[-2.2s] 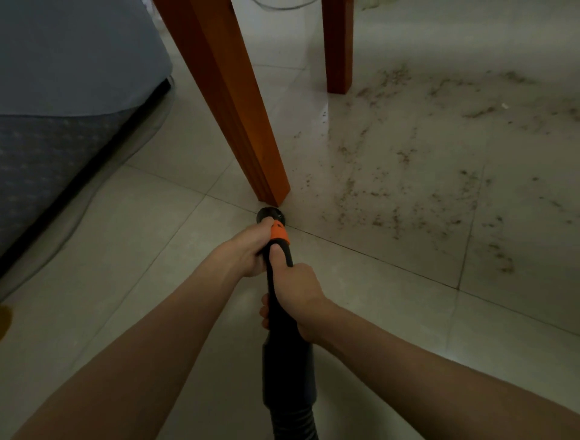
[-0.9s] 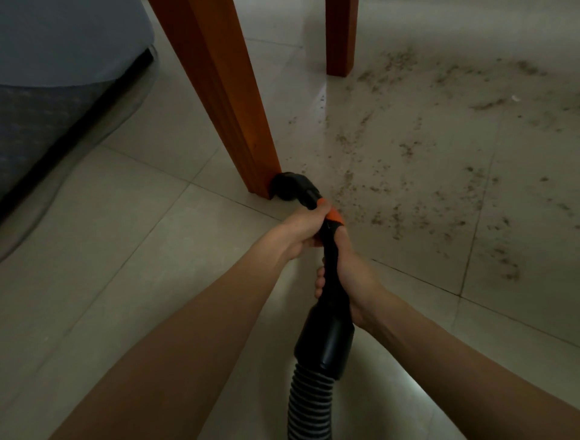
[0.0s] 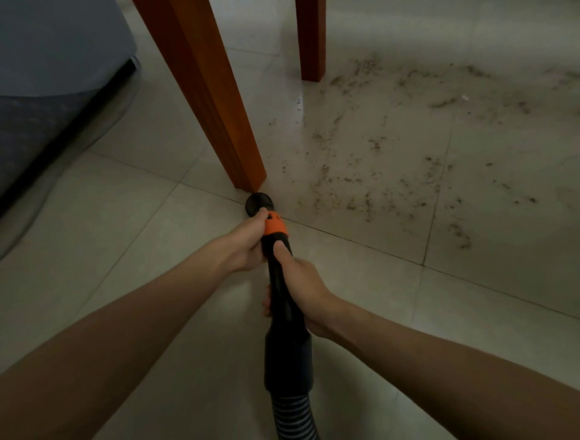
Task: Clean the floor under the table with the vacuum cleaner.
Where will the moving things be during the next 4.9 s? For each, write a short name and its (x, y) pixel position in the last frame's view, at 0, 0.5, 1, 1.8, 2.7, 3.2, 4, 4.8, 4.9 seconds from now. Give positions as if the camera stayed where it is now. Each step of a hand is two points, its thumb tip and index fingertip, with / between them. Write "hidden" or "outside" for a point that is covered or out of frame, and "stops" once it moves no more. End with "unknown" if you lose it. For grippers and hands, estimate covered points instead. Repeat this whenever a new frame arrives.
black vacuum hose with handle and nozzle: (285, 313) (273, 332) (296, 337) (295, 302) (304, 308) (305, 286) (305, 305) (323, 297) (324, 289)
left hand: (268, 210)/(284, 227) (273, 218)/(287, 247) (309, 223)/(317, 252) (300, 197)/(310, 220) (320, 201)/(327, 228) (319, 189)/(321, 214) (336, 203)/(338, 229) (347, 195)/(350, 222) (345, 192)/(348, 217)
right hand: (272, 245)/(263, 276) (269, 251)/(254, 285) (303, 255)/(280, 288) (297, 223)/(280, 255) (315, 228)/(294, 259) (316, 211)/(295, 243) (329, 229)/(305, 257) (342, 223)/(322, 250) (341, 217)/(322, 245)

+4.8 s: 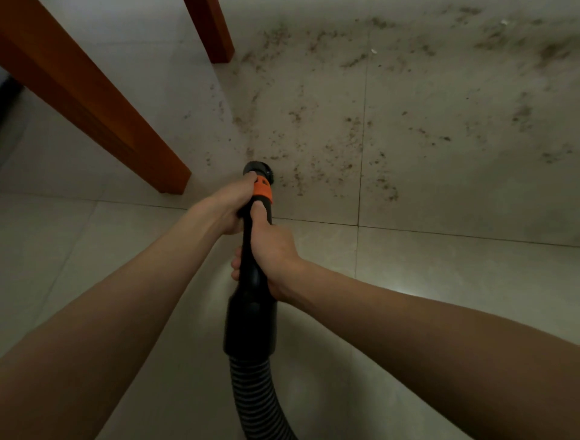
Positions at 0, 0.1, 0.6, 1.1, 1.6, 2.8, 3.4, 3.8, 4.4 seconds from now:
black vacuum hose with handle and nozzle: (253, 283) (252, 275) (245, 272) (250, 305) (269, 302) (272, 294) (298, 279) (299, 251) (297, 288)
left hand: (259, 174)/(269, 201) (258, 171)/(266, 196) (255, 168)/(261, 189) (274, 188)/(281, 214) (292, 187)/(299, 213) (302, 181)/(309, 203) (328, 172)/(333, 196) (326, 152)/(334, 177) (332, 181)/(340, 202)
right hand: (249, 203)/(235, 236) (247, 198)/(235, 231) (246, 196)/(231, 227) (262, 220)/(238, 254) (281, 220)/(257, 256) (287, 210)/(261, 243) (318, 199)/(285, 229) (319, 175)/(291, 207) (322, 205)/(286, 235)

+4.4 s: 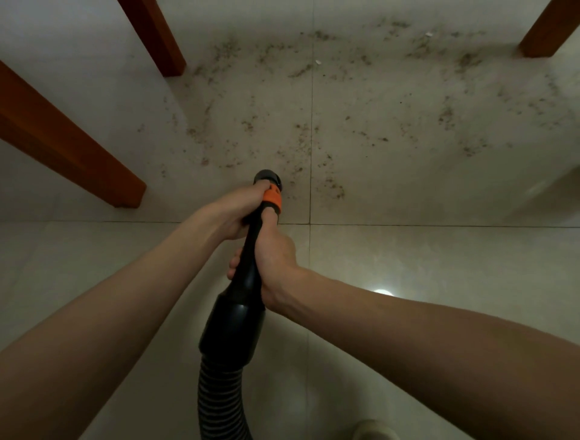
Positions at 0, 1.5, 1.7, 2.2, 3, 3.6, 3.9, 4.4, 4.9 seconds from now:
black vacuum hose with handle and nozzle: (245, 286) (289, 293) (284, 274) (305, 282) (357, 305) (419, 284) (448, 291) (430, 289) (413, 262)
left hand: (273, 184)/(280, 203) (293, 186)/(302, 201) (287, 173)/(299, 192) (297, 177)/(307, 194) (345, 201)/(348, 218) (394, 188)/(391, 208) (391, 195)/(378, 211) (392, 193)/(401, 212) (381, 172)/(380, 193)
right hand: (260, 207)/(231, 237) (288, 219)/(272, 241) (282, 203)/(265, 228) (296, 206)/(281, 235) (353, 227)/(336, 260) (406, 210)/(380, 243) (412, 220)/(409, 257) (401, 212)/(389, 243) (395, 186)/(376, 221)

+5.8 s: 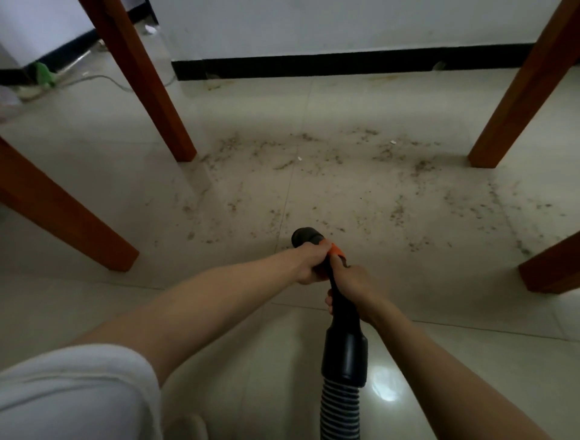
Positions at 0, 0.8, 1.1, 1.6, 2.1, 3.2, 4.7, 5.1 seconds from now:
black vacuum hose with handle and nozzle: (344, 318) (342, 302) (332, 301) (321, 296) (315, 285) (290, 276) (273, 275) (280, 263)
left hand: (331, 241)/(325, 255) (318, 241)/(324, 252) (315, 237)/(322, 250) (304, 233)/(313, 247) (298, 228)/(307, 242) (269, 226)/(279, 237) (258, 227)/(259, 236) (259, 222)/(267, 233)
right hand: (330, 254)/(325, 282) (312, 251)/(310, 278) (309, 249)/(305, 276) (299, 245)/(294, 270) (291, 240)/(287, 260) (257, 235)/(256, 255) (243, 231)/(240, 251) (249, 228)/(242, 245)

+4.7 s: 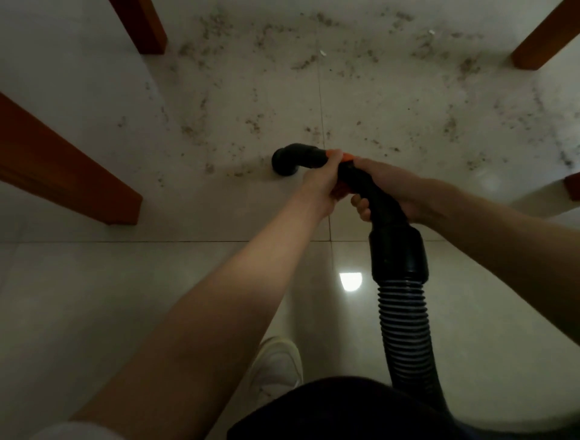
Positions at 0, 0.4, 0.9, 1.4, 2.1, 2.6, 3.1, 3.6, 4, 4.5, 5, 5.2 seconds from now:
black vacuum hose with handle and nozzle: (388, 216) (384, 200) (372, 188) (370, 199) (344, 198) (327, 185) (329, 192) (323, 204) (305, 191) (294, 199) (296, 207) (275, 206)
left hand: (342, 154)/(348, 166) (338, 148)/(339, 161) (325, 139)/(334, 147) (315, 152)/(324, 160) (308, 141)/(316, 148) (286, 133)/(293, 142) (276, 146)/(282, 152) (264, 149)/(278, 162) (253, 137)/(266, 150) (232, 147)/(247, 159) (224, 160)/(242, 172) (208, 156)/(226, 168)
right hand: (343, 163)/(341, 191) (342, 157)/(339, 181) (329, 146)/(327, 173) (320, 159)/(323, 187) (305, 150)/(301, 181) (285, 141)/(280, 169) (278, 150)/(278, 182) (271, 160)/(277, 190) (257, 148)/(259, 178) (239, 156)/(247, 187) (230, 168)/(244, 198) (214, 164)/(226, 194)

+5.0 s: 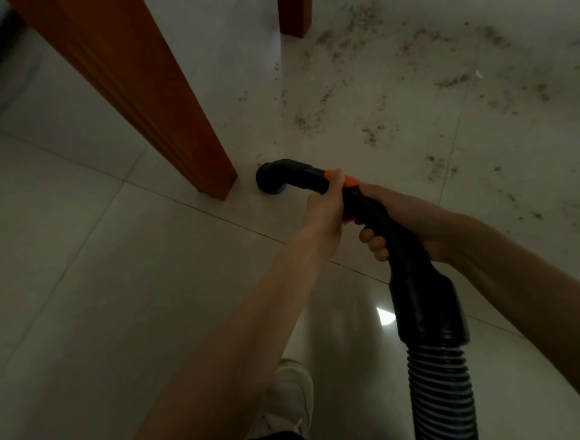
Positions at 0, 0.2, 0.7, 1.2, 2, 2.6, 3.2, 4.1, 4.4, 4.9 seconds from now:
black vacuum hose with handle and nozzle: (408, 256) (381, 244) (355, 230) (358, 219) (337, 201) (318, 183) (312, 175) (323, 161) (337, 161) (351, 171)
left hand: (340, 171)/(356, 191) (323, 161)/(339, 180) (308, 149)/(325, 167) (306, 130)/(312, 147) (298, 115)/(301, 133) (275, 104)/(277, 121) (278, 90)/(285, 116) (303, 71)/(298, 101) (303, 85)/(303, 102) (320, 91)/(321, 108)
right hand: (349, 186)/(352, 224) (333, 176)/(333, 212) (316, 164)/(316, 205) (333, 171)/(328, 199) (310, 142)/(309, 176) (288, 125)/(289, 160) (286, 114)/(286, 146) (304, 95)/(304, 127) (308, 99)/(307, 129) (325, 109)/(322, 141)

